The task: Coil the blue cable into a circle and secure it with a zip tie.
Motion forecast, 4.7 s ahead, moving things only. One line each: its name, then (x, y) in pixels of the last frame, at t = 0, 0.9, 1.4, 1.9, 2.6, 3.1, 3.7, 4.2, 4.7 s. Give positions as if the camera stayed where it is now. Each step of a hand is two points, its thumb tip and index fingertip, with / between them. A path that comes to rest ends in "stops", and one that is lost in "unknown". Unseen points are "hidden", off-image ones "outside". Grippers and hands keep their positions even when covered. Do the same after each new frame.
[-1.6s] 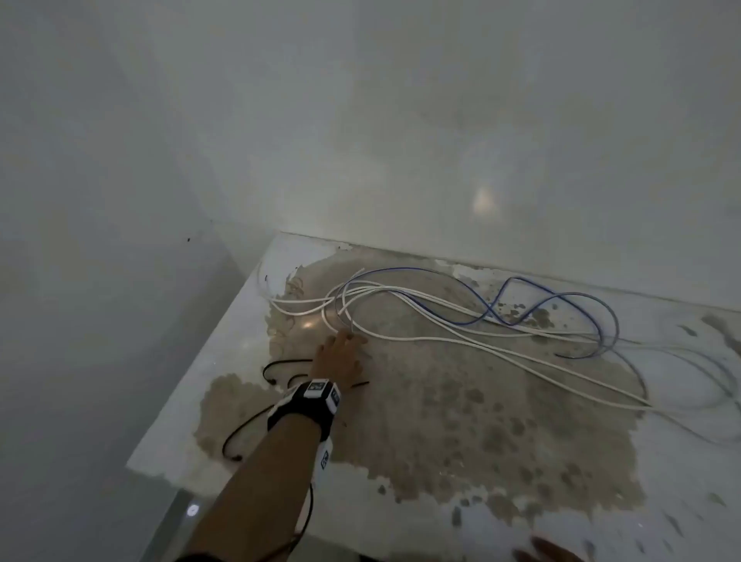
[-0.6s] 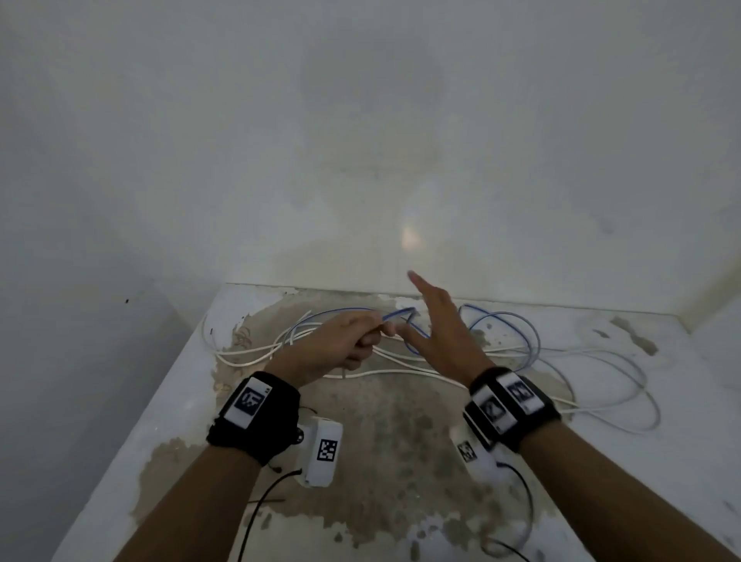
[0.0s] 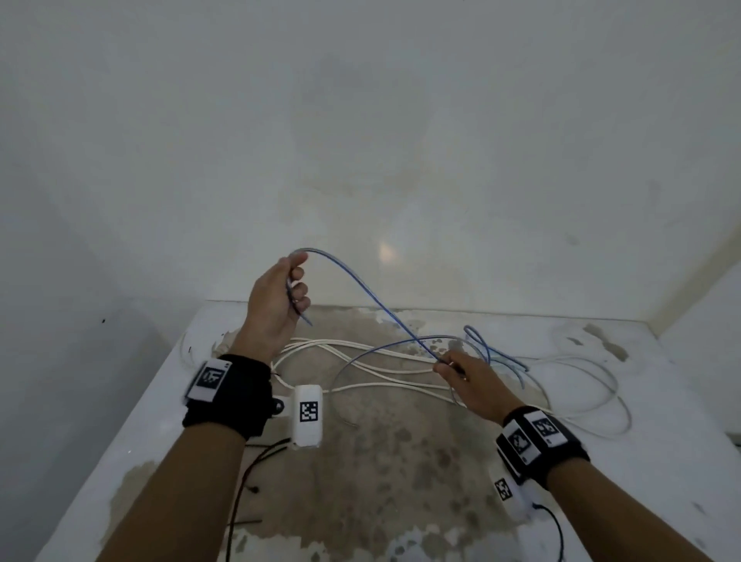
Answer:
blue cable: (388, 311) (411, 279) (405, 253) (390, 330) (441, 317) (468, 356) (446, 336) (442, 316) (464, 308)
left hand: (285, 259)/(306, 257) (339, 260)/(347, 273) (300, 251)/(314, 253) (359, 268)/(378, 280) (403, 282)/(427, 292) (456, 310)/(474, 333) (422, 290)/(446, 304) (403, 286)/(414, 306) (420, 299)/(444, 321)
right hand: (439, 364)/(441, 375) (430, 276)/(422, 279) (484, 315)/(469, 323) (453, 370)/(434, 371) (477, 327)/(473, 344) (501, 304)/(506, 320) (507, 321)/(491, 331) (487, 305)/(451, 311) (499, 306)/(487, 317)

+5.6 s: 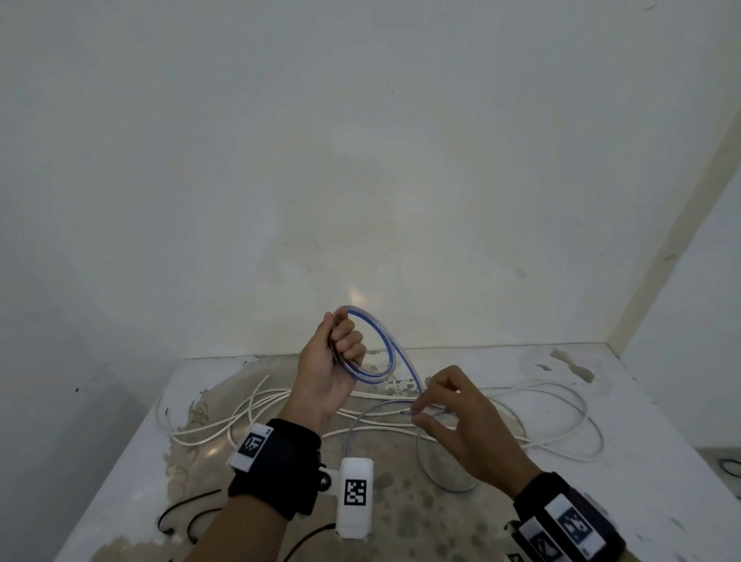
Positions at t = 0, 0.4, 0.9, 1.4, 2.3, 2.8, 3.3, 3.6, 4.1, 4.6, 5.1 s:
blue cable: (368, 346) (389, 368) (385, 353) (396, 350) (417, 375) (413, 413) (401, 407) (386, 406) (364, 384) (363, 415) (294, 505)
left hand: (333, 314)/(349, 316) (375, 326)/(402, 337) (364, 316)/(387, 323) (379, 321)/(405, 326) (377, 349)/(406, 356) (378, 381)/(395, 388) (373, 378)/(381, 384) (357, 377)/(380, 362) (336, 363)/(356, 347) (340, 371)/(360, 360) (272, 453)/(284, 480)
right hand: (414, 415)/(416, 413) (390, 392)/(398, 392) (396, 383)/(400, 391) (392, 371)/(398, 370) (445, 350)/(430, 336) (432, 372)/(416, 351) (434, 368)/(411, 359) (398, 382)/(392, 355) (359, 424)/(369, 427) (360, 411)/(364, 399) (292, 462)/(292, 476)

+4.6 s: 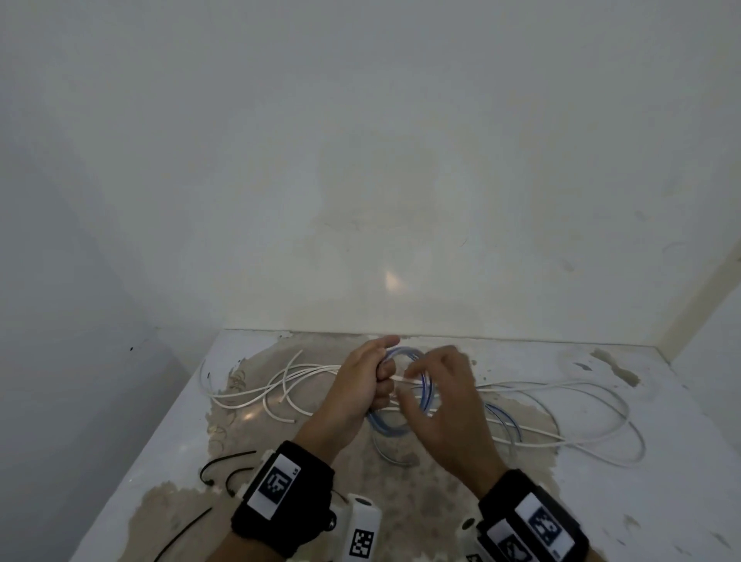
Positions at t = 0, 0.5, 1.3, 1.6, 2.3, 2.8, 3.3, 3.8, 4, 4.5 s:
blue cable: (401, 393) (328, 471) (158, 527) (225, 480) (373, 405) (395, 399) (400, 398) (407, 395) (404, 396) (399, 391)
black zip tie: hidden hidden (212, 550) (260, 481) (380, 410) (419, 419) (437, 441) (446, 448) (428, 420) (419, 406)
left hand: (379, 349)/(399, 340) (309, 421)/(320, 447) (124, 504)/(134, 520) (201, 454)/(204, 472) (356, 389)/(377, 381) (392, 391)/(410, 378) (404, 390)/(412, 368) (412, 391)/(422, 410) (406, 388)/(423, 399) (406, 377)/(423, 382)
right hand: (399, 388)/(403, 378) (328, 431)/(327, 445) (262, 533)/(269, 527) (301, 458)/(303, 460) (398, 402)/(393, 400) (410, 391)/(419, 393) (420, 395)/(436, 395) (425, 396)/(440, 397) (429, 398)/(433, 404) (440, 422)/(423, 413)

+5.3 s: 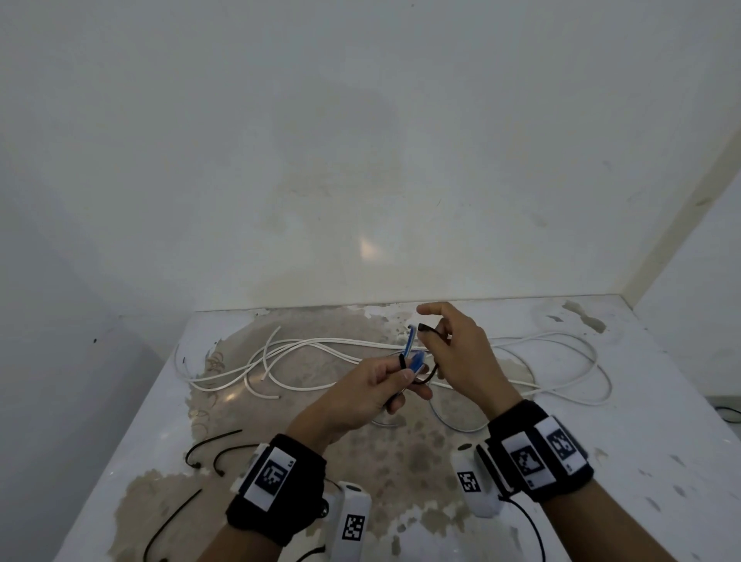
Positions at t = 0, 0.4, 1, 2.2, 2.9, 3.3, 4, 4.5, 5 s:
blue cable: (410, 363) (406, 360) (402, 365) (395, 383) (414, 384) (416, 397) (415, 401) (415, 413) (418, 420)
black zip tie: (430, 373) (423, 375) (417, 370) (423, 355) (426, 346) (416, 348) (410, 351) (414, 358) (407, 358)
left hand: (412, 368)/(426, 374) (401, 363)/(417, 368) (401, 360)/(418, 361) (393, 361)/(402, 369) (408, 363)/(433, 360) (406, 359)/(422, 344) (398, 354)/(413, 335) (400, 363)/(414, 336) (394, 369)/(411, 351)
right hand: (423, 327)/(416, 317) (421, 331)/(409, 338) (411, 338)/(408, 344) (410, 352)/(403, 352) (428, 334)/(423, 346) (422, 340)/(420, 340) (425, 346)/(424, 317) (428, 349)/(415, 342) (427, 351)/(419, 327)

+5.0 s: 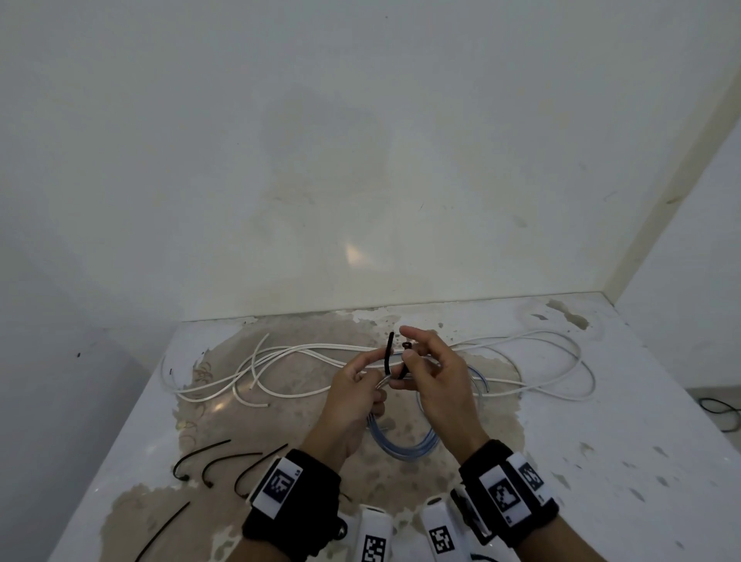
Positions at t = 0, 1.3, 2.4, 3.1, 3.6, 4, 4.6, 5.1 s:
black zip tie: (390, 360) (392, 370) (386, 370) (386, 371) (395, 372) (397, 366) (403, 363) (408, 354)
left hand: (378, 373)/(394, 354) (374, 381)/(392, 358) (369, 379)/(387, 362) (372, 378)/(391, 356) (380, 373)/(397, 347) (384, 368)/(399, 355) (387, 377)/(403, 368) (388, 369)/(395, 364)
right hand: (409, 353)/(401, 330) (404, 362)/(393, 351) (402, 363)/(392, 351) (400, 362)/(388, 357) (404, 354)/(398, 351) (401, 348)/(398, 352) (407, 345)/(406, 346) (408, 344)/(411, 353)

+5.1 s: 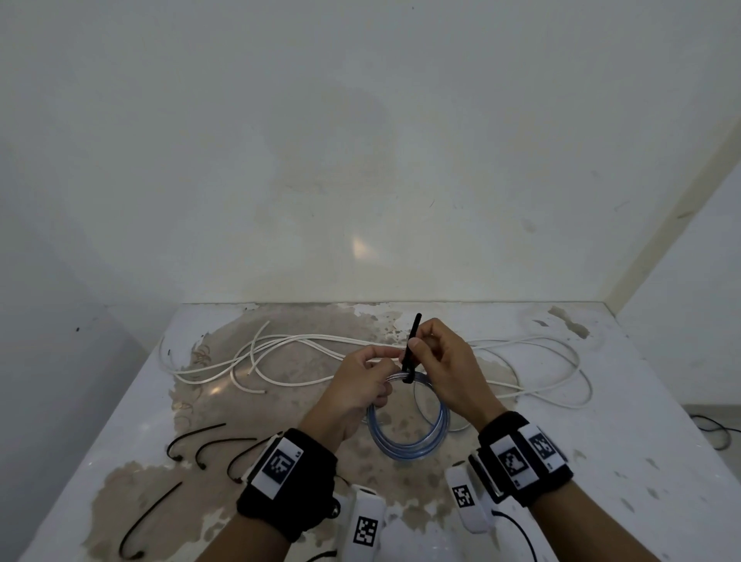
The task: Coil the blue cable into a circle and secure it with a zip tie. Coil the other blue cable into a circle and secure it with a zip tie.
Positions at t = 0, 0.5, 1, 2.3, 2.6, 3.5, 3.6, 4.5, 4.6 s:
blue cable: (409, 417) (415, 421) (410, 418) (526, 476) (591, 521) (576, 515) stops
blue cable: (425, 415) (425, 415) (425, 415) (425, 415) (425, 415) (425, 415) (491, 310) (395, 281) (403, 258)
black zip tie: (411, 349) (413, 349) (415, 346) (488, 410) (557, 455) (558, 453) (558, 453) (558, 453) hidden
left hand: (390, 362)/(397, 359) (394, 369)/(402, 359) (414, 362)/(412, 373) (451, 412)/(456, 417) (430, 446)/(438, 453) (350, 394)/(348, 397) (331, 366)/(334, 368) (310, 337)/(320, 335) (324, 319)/(337, 326)
right hand: (413, 339)/(415, 348) (416, 338)/(420, 347) (419, 332)/(425, 340) (538, 447)/(521, 446) (599, 495)/(587, 492) (563, 509)/(597, 478) (564, 505)/(597, 475) (558, 435)/(587, 435) (526, 389)/(550, 381)

